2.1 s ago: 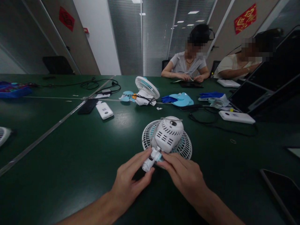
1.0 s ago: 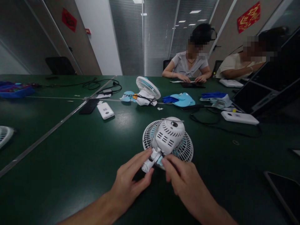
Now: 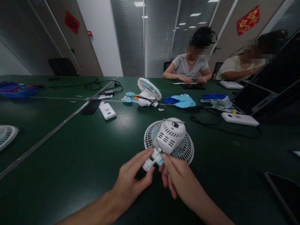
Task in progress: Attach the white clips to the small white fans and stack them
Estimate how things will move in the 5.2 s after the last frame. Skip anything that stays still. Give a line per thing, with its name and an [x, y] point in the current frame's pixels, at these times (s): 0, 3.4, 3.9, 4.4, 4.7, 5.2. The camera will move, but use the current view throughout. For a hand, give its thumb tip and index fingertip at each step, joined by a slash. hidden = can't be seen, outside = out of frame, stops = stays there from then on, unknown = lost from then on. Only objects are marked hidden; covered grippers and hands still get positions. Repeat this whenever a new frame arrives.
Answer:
small white fan: hidden [41, 113] [43, 113] [93, 129] [130, 140] [168, 134]
white plastic clip: hidden [54, 128] [58, 125] [96, 154] [132, 182] [156, 180]
left hand: [148, 168]/[154, 153] [59, 121]/[48, 131] [55, 119]/[42, 131] unknown
right hand: [163, 154]/[158, 171] [183, 145]/[178, 158] [182, 145]/[178, 157] [180, 147]/[176, 159] [170, 163]/[167, 171] [173, 167]/[170, 164]

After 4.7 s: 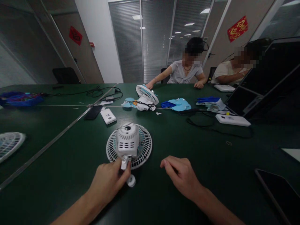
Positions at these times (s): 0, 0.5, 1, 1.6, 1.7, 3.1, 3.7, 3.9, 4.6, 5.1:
small white fan: [128, 142] [163, 135] stops
white plastic clip: [131, 181] [153, 177] [149, 169] [152, 176] [154, 179] [155, 162] [152, 155] [152, 154] [154, 156] [153, 156]
light blue screw knob: hidden hidden hidden [177, 154] [176, 153] [173, 152] [170, 154] [168, 154] [161, 152] [161, 153]
left hand: [129, 166]/[124, 172] [160, 162]/[154, 161] [146, 185]/[154, 163] [144, 183]/[159, 176] [145, 181]/[159, 176] [159, 165]/[154, 160] [154, 154]/[151, 153] [156, 157]/[154, 151] [156, 165]/[154, 147] [155, 165]/[154, 148]
right hand: [165, 161]/[163, 169] [167, 164]/[164, 162] [153, 192]/[148, 186] [176, 159]/[178, 155] [176, 158]/[177, 154] [172, 157]/[170, 149] [169, 159]/[167, 151] [169, 159]/[166, 151] [163, 156]/[160, 152] [164, 157]/[162, 153]

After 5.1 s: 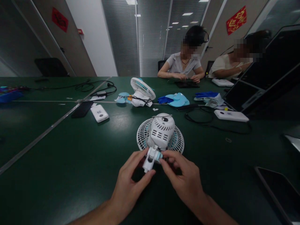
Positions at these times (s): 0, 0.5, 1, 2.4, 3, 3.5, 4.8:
left hand: [152, 171]/[151, 150] [152, 171]/[151, 151] [152, 171]/[151, 151] [152, 171]/[151, 151] [152, 170]/[151, 150] [151, 170]/[151, 150] [162, 165]/[167, 152]
right hand: [163, 161]/[161, 156] [164, 162]/[161, 156] [169, 162]/[160, 160] [162, 164]/[160, 164] [168, 165]/[161, 159] [168, 168]/[159, 164] [171, 163]/[161, 153]

